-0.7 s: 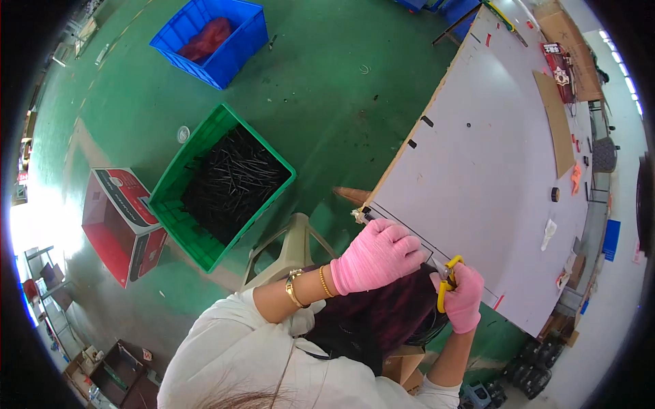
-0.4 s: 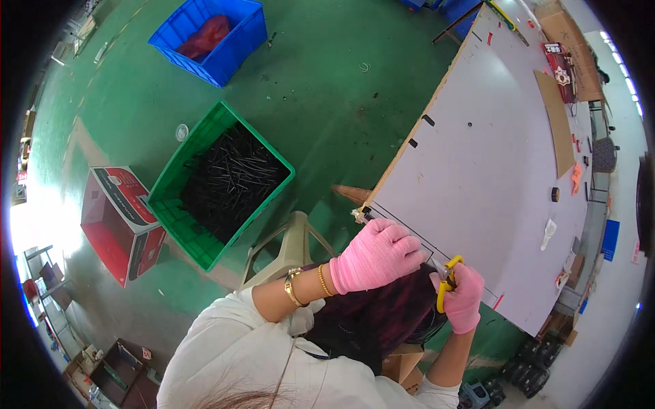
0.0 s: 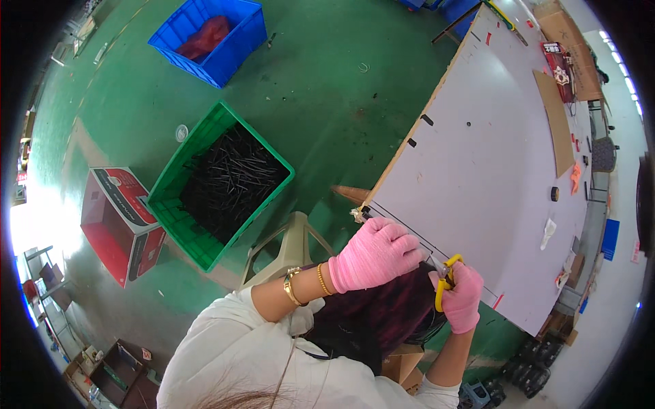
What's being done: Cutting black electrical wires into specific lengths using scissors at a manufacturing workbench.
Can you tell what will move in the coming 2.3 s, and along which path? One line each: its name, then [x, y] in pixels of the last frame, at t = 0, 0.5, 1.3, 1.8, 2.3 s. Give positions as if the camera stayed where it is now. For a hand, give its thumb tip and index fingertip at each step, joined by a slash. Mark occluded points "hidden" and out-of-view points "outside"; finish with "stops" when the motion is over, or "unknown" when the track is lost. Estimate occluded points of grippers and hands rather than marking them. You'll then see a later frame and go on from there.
yellow-handled scissors: [445, 278] [441, 262] [430, 245] [426, 242] [446, 301]
black electrical wire: [425, 263] [421, 259] [417, 253] [414, 250] [422, 267]
left hand: [408, 260]/[414, 257] [409, 256]/[418, 251] [408, 253]/[419, 248] [405, 253]/[416, 245] [396, 256]/[405, 251]
right hand: [432, 273]/[445, 273] [429, 267]/[444, 263] [430, 255]/[441, 258] [431, 259]/[438, 257] [430, 290]/[435, 291]

